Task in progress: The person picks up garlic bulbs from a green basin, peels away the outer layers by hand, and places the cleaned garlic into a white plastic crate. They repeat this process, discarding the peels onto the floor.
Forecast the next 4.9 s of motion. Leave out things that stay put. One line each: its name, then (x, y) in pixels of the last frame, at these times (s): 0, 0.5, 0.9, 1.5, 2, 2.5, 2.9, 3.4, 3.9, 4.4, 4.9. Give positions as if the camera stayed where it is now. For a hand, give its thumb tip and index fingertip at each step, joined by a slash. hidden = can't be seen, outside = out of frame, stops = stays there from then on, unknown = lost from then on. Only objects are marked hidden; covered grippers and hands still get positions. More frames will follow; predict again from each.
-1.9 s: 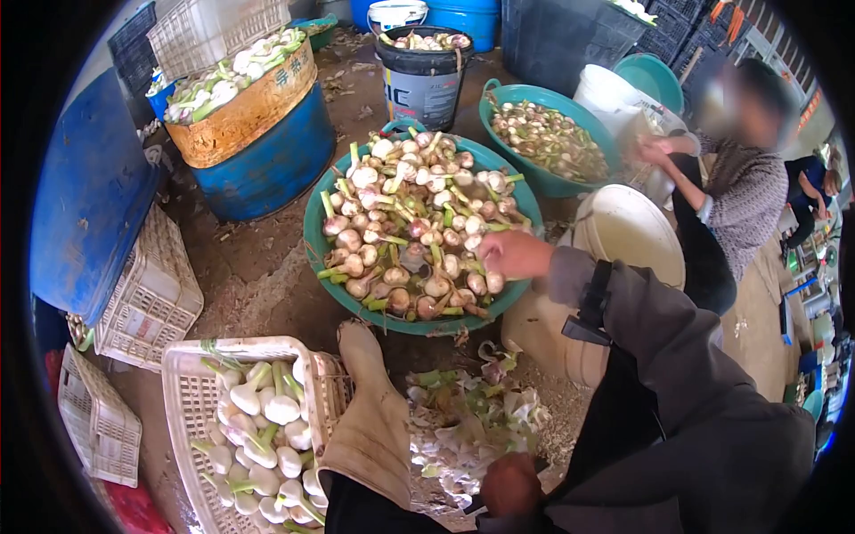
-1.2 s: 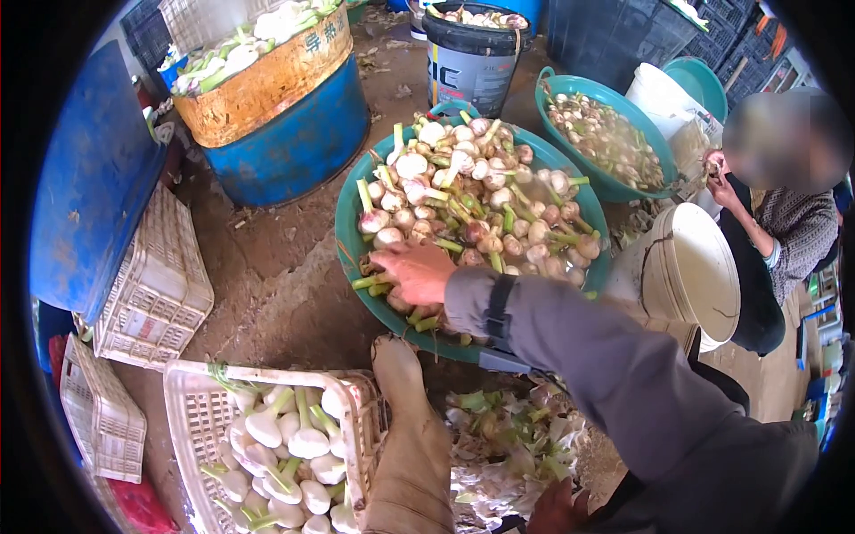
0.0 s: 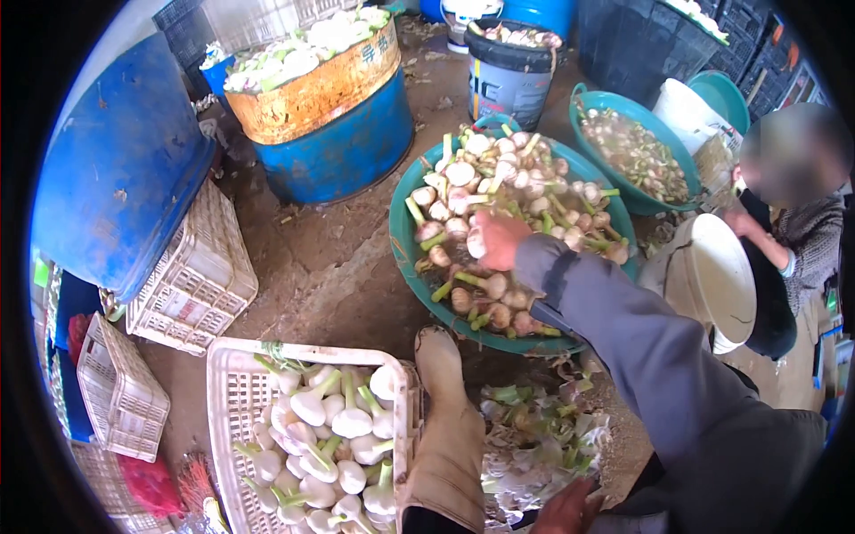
purple-streaked garlic bulb: (477, 243) (587, 408) (586, 470) (566, 486) (573, 482) (574, 477) (584, 471) (624, 463) (630, 444) (600, 477) (607, 480)
small knife: (597, 520) outside hidden hidden hidden hidden hidden hidden hidden hidden hidden
left hand: (588, 502)/(592, 484) (574, 504)/(570, 478) (571, 494)/(563, 475) (552, 503)/(554, 481) (556, 502)/(569, 489) (546, 499)/(549, 490) (540, 504)/(543, 483) (522, 508)/(519, 483) (565, 492)/(553, 489) (603, 495)/(605, 490) (603, 501)/(599, 502)
right hand: (487, 255)/(483, 226) (617, 424)/(594, 408) (598, 517)/(596, 471) (575, 523)/(576, 484) (598, 486)/(573, 470) (592, 493)/(576, 472) (607, 468)/(582, 474) (647, 453)/(624, 450) (656, 421)/(625, 429) (606, 476)/(588, 466) (611, 475)/(591, 472)

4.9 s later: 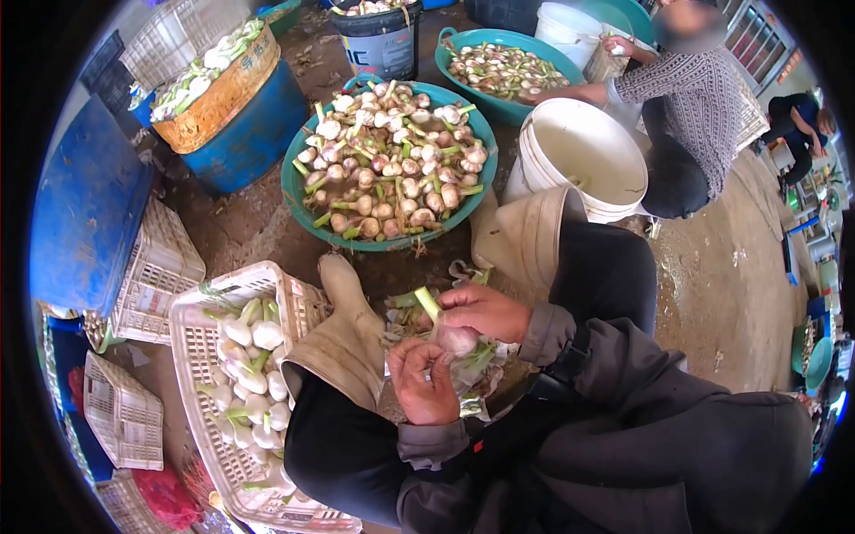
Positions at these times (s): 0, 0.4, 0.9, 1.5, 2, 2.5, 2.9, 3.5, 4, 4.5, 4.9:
purple-streaked garlic bulb: (456, 336) (464, 298) (457, 333) (466, 305) (452, 279) (454, 288) (400, 295) (260, 393) stops
left hand: (449, 356)/(438, 353) (453, 365)/(448, 359) (444, 354)/(435, 341) (457, 358)/(452, 355) (486, 380)/(480, 376) (487, 380)/(483, 371) (494, 377)/(495, 373) (493, 380)/(496, 380) (469, 381)/(454, 366) (339, 260)/(342, 261) (483, 364)/(470, 355)
right hand: (441, 323)/(426, 324) (462, 265)/(439, 280) (440, 316)/(423, 315) (460, 272)/(439, 289) (465, 252)/(448, 257) (428, 272)/(409, 292) (347, 300)/(344, 314) (257, 340)/(270, 332) (366, 186)/(370, 182) (314, 189)/(302, 187) (337, 199)/(326, 191)

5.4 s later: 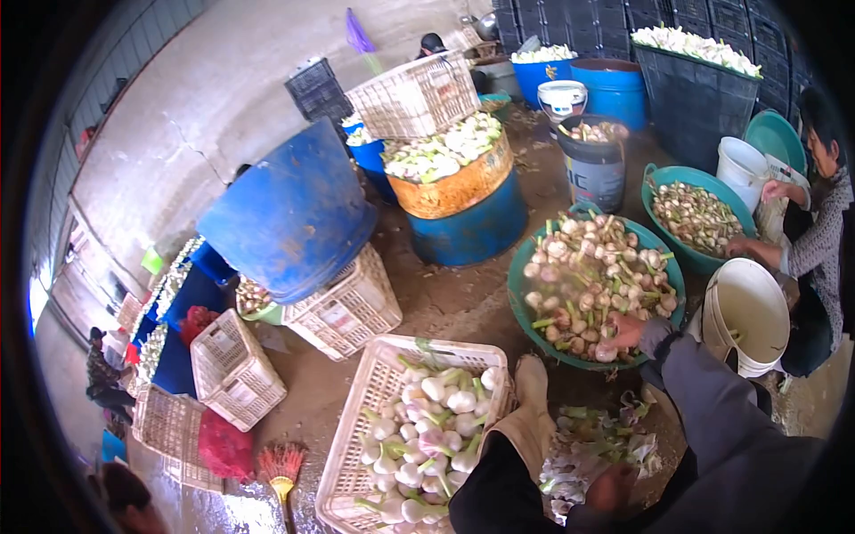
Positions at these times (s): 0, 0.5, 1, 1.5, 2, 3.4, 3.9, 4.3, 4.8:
white garlic bulb with green stalk: (608, 348) (624, 429) (610, 457) (602, 467) (610, 459) (617, 454) (640, 444) (662, 417) (653, 408)
left hand: (634, 472)/(629, 467) (605, 449)/(604, 445) (595, 458)/(596, 444) (587, 470)/(594, 451) (592, 469)/(598, 449) (582, 456)/(590, 448) (576, 457)/(581, 456) (569, 459)/(576, 462) (609, 466)/(598, 466)
right hand: (602, 347)/(612, 314) (632, 444)/(616, 411) (611, 479)/(606, 439) (609, 481)/(601, 450) (610, 481)/(607, 440) (620, 446)/(605, 439) (652, 423)/(629, 425) (676, 392)/(662, 393) (671, 395)/(654, 389)

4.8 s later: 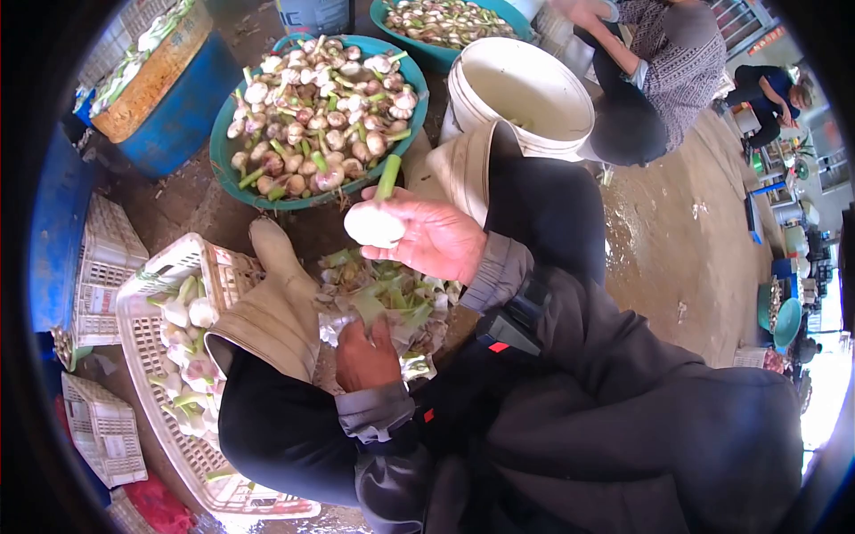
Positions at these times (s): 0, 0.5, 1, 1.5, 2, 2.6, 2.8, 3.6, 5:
white garlic bulb with green stalk: (374, 223) (384, 313) (387, 298) (383, 281) (384, 280) (370, 298) (372, 290) (416, 221) (208, 329)
left hand: (371, 319)/(362, 323) (352, 316)/(354, 297) (366, 318)/(362, 311) (344, 323)/(341, 305) (353, 325)/(338, 320) (303, 331)/(317, 317) (314, 330)/(319, 318) (296, 342)/(307, 334) (344, 371)/(318, 349)
right hand: (392, 195)/(368, 197) (379, 347)/(343, 299) (365, 366)/(319, 334) (353, 340)/(328, 309) (354, 276)/(344, 319) (348, 270)/(329, 297) (345, 284)/(336, 280) (410, 183)/(383, 202) (278, 164)/(285, 163)

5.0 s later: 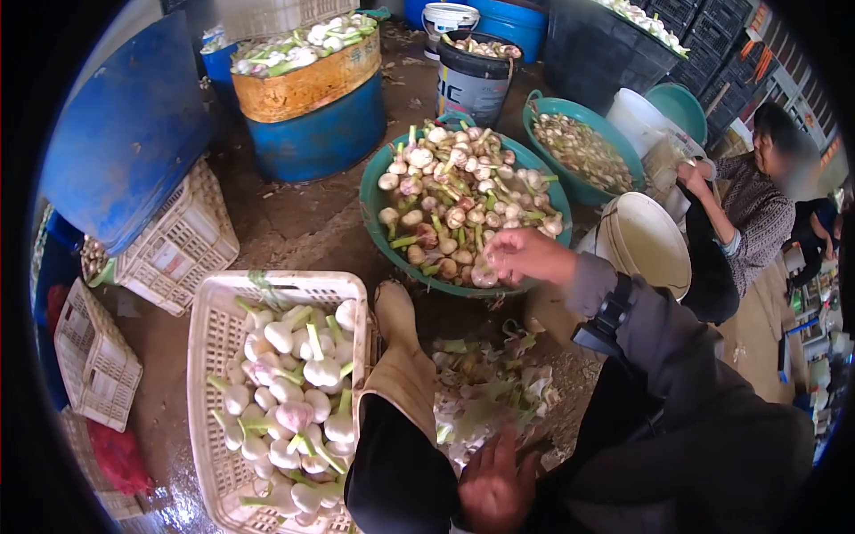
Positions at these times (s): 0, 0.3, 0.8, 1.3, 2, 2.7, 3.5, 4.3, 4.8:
garlic bulb with green stalk: (425, 235) (425, 235) (437, 243) (520, 363) (517, 422) (523, 421) (526, 414) (502, 414) (522, 415)
small knife: (537, 449) (510, 413) (507, 399) (560, 464) hidden hidden hidden hidden hidden
left hand: (535, 454)/(516, 435) (511, 444)/(502, 425) (509, 428)/(501, 414) (513, 415)/(510, 403) (486, 422)/(496, 411) (499, 427)/(495, 417) (500, 418)/(506, 407) (475, 414)/(483, 411) (466, 406)/(469, 397)
right hand: (489, 260)/(486, 259) (453, 241)/(443, 225) (452, 252)/(440, 243) (531, 375)/(512, 353) (540, 440)/(512, 421) (538, 443)/(505, 412) (538, 430)/(512, 396) (516, 415)/(495, 409) (533, 424)/(510, 415)

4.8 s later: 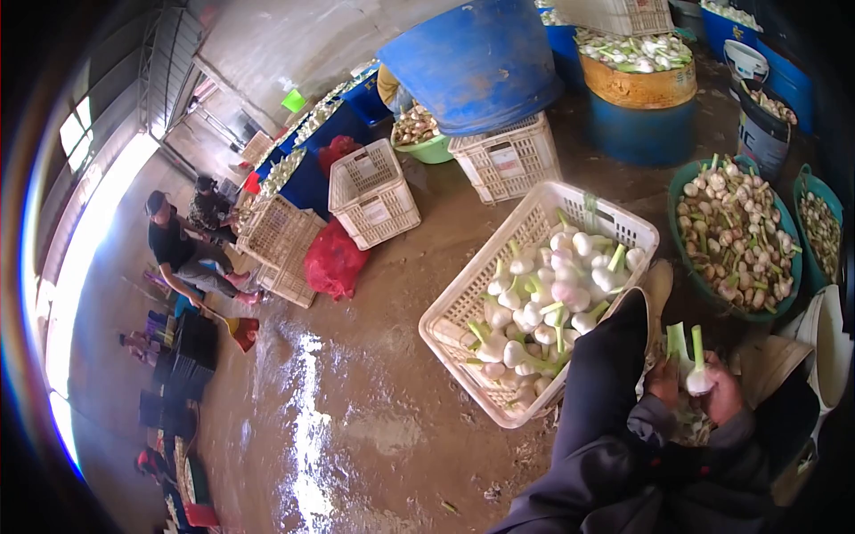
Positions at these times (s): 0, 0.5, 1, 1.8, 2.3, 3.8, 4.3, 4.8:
garlic bulb with green stalk: (700, 380) (707, 373) (729, 366) (719, 382) (739, 380) (757, 360) (748, 341) (734, 347)
left hand: (670, 358)/(674, 358) (688, 369)/(693, 365) (672, 359)/(671, 365) (698, 369)/(718, 366) (692, 378)/(693, 379) (684, 409)/(684, 403) (702, 414)/(692, 405) (698, 415)/(686, 418)
right hand: (710, 368)/(700, 356) (705, 361)/(701, 352) (745, 342)/(726, 343) (729, 358)/(712, 369) (755, 348)/(743, 364) (778, 330)/(763, 330) (765, 319)/(748, 318) (751, 323)/(736, 328)

